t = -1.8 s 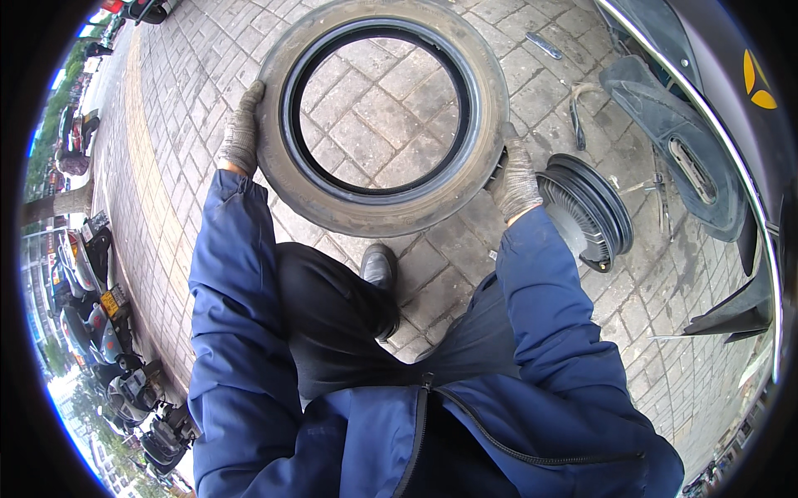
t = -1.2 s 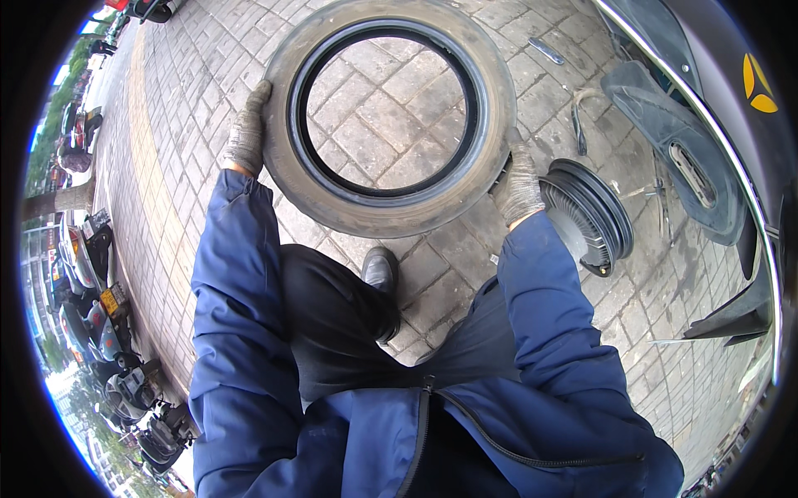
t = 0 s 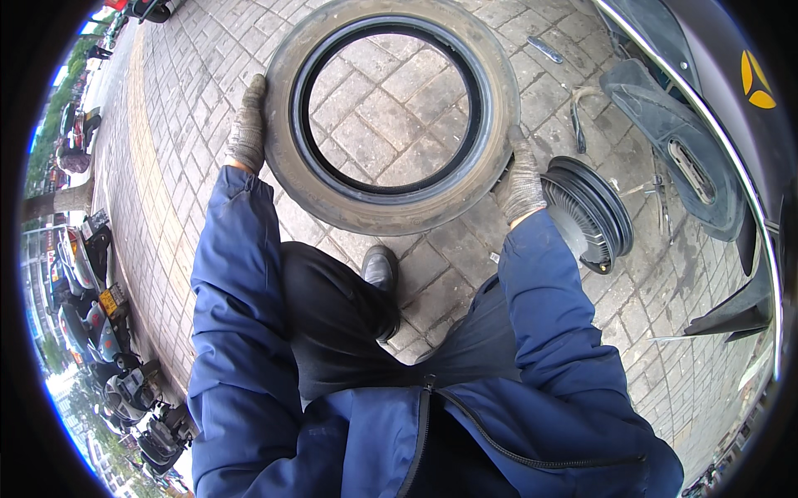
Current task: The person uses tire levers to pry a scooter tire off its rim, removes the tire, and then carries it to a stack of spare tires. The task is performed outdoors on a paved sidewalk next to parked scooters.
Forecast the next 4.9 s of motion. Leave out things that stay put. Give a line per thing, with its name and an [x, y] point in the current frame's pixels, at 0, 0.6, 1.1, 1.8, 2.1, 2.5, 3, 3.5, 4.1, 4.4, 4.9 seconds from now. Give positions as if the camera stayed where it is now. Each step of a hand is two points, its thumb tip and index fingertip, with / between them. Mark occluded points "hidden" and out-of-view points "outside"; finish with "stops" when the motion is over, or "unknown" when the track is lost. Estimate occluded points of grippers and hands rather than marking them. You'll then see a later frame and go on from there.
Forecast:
left hand: [257, 79]/[276, 84] [258, 78]/[276, 84] [263, 76]/[282, 82] [284, 84]/[290, 90] [287, 84]/[289, 89] [287, 80]/[292, 87] [283, 86]/[269, 93] [264, 79]/[284, 87] stops
right hand: [514, 126]/[496, 131] [513, 126]/[497, 132] [516, 126]/[497, 132] [517, 125]/[497, 131] [516, 126]/[498, 132] [519, 126]/[498, 130] [516, 129]/[497, 134] [521, 129]/[497, 131] [524, 130]/[500, 131] stops

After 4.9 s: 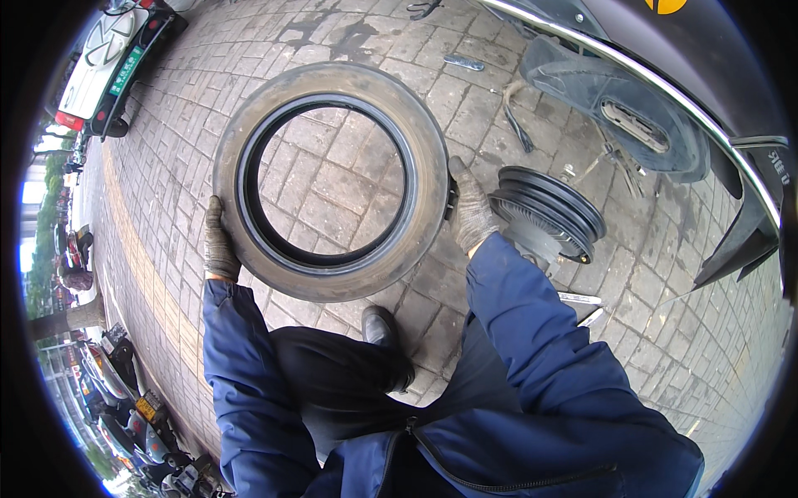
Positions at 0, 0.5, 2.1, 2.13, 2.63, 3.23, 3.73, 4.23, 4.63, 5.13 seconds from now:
worn black scooter tire: [330, 182] [331, 182] [322, 174] [319, 167] [338, 212] [329, 205] [331, 206] [332, 203] [315, 178] [311, 141]
left hand: [213, 198]/[237, 197] [212, 199]/[236, 196] [184, 207]/[214, 193] [176, 211]/[208, 192] [190, 211]/[215, 193] [215, 223]/[212, 190] [219, 219]/[236, 214] [215, 214]/[233, 206] [204, 204]/[215, 195] [211, 199]/[217, 184]
right hand: [456, 159]/[439, 168] [457, 159]/[441, 167] [463, 152]/[446, 152] [466, 151]/[447, 149] [482, 152]/[457, 147] [440, 162]/[428, 160] [439, 167]/[434, 149] [456, 155]/[438, 156] [436, 166]/[420, 169] [414, 190]/[422, 153]

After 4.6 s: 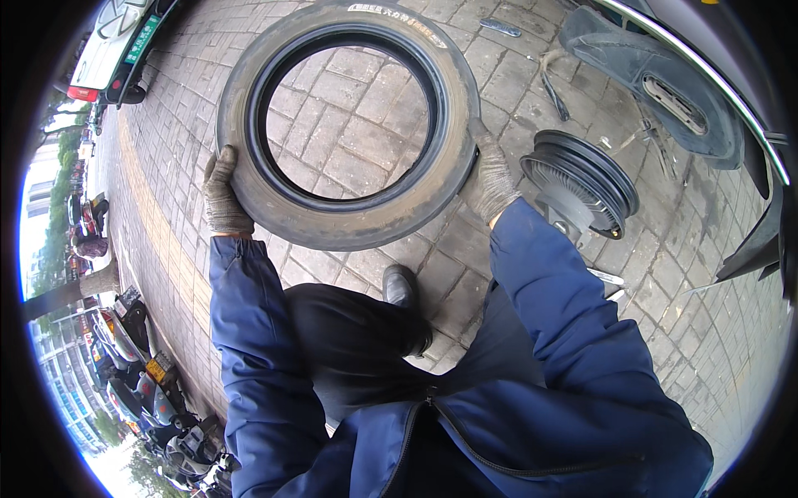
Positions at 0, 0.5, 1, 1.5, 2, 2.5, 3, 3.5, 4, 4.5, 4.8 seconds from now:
worn black scooter tire: [348, 124] [347, 85] [355, 103] [350, 105] [354, 99] [351, 94] [350, 92] [349, 90] [360, 88] [351, 84] [352, 84]
left hand: [226, 150]/[238, 142] [235, 143]/[241, 129] [232, 146]/[247, 135] [227, 147]/[248, 136] [241, 144]/[252, 141] [250, 149]/[250, 137] stops
right hand: [476, 120]/[457, 123] [453, 141]/[461, 107] [476, 142]/[480, 103] [477, 141]/[478, 104] [481, 144]/[477, 107] [481, 148]/[481, 105] stops

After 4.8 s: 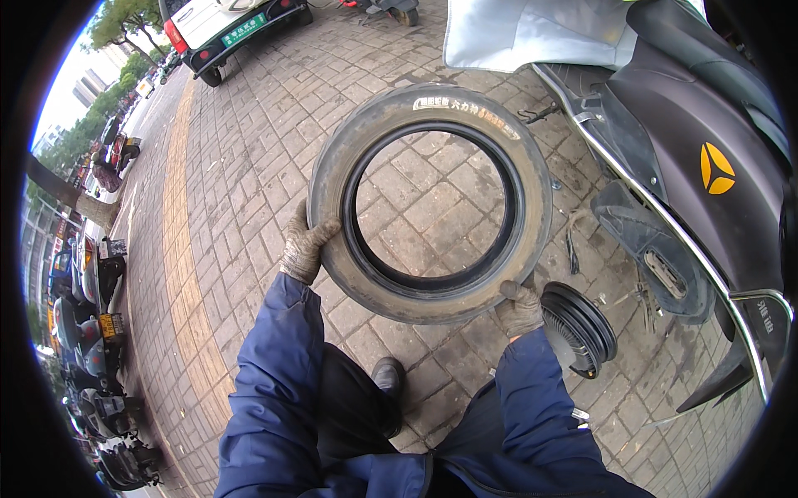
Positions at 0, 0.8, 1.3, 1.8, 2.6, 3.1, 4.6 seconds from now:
worn black scooter tire: [430, 204] [430, 204] [430, 204] [417, 228] [410, 238] [408, 242] [412, 248]
left hand: [336, 224]/[323, 194] [336, 223]/[324, 193] [338, 224]/[318, 194] [322, 192]/[310, 188] [320, 197]/[316, 205] [325, 200]/[317, 209] [304, 224]/[312, 212]
right hand: [506, 290]/[517, 252] [507, 289]/[516, 252] [506, 289]/[515, 251] [502, 297]/[512, 252] [493, 298]/[504, 252] [491, 296]/[502, 252] [482, 291]/[505, 255]

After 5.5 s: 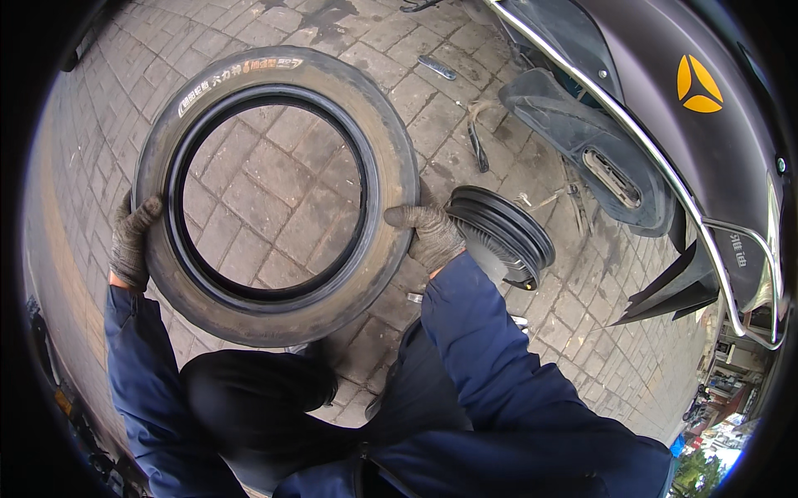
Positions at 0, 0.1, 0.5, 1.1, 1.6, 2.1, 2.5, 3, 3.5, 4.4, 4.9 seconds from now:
worn black scooter tire: [274, 197] [269, 196] [251, 146] hidden hidden hidden hidden hidden hidden hidden hidden
left hand: [156, 201]/[159, 183] [158, 203]/[163, 188] [180, 200]/[188, 181] [141, 291]/[166, 255] outside/[425, 398] unknown
right hand: [391, 221]/[394, 171] [390, 222]/[393, 173] [428, 261]/[444, 203] [621, 469]/[599, 374] unknown

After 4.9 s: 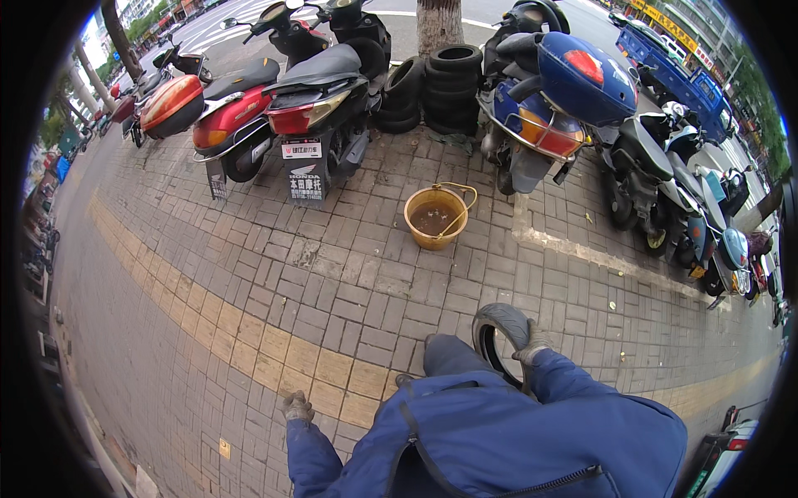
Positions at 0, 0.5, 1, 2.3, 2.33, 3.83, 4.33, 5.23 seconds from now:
worn black scooter tire: [507, 345] [469, 242] [440, 151] [454, 47] stops
left hand: [299, 392]/[295, 393] [288, 299]/[286, 301] [282, 204]/[280, 205] [289, 142]/[287, 153] [289, 142]/[287, 152] [312, 228]/[315, 238] [373, 297]/[375, 299] [293, 395]/[295, 397]
right hand: [515, 357]/[532, 321] [478, 252]/[495, 226] [453, 159]/[480, 142] [469, 51]/[480, 61] [469, 52]/[480, 61] [373, 124]/[376, 128] [314, 168]/[313, 171] [235, 315]/[236, 316]

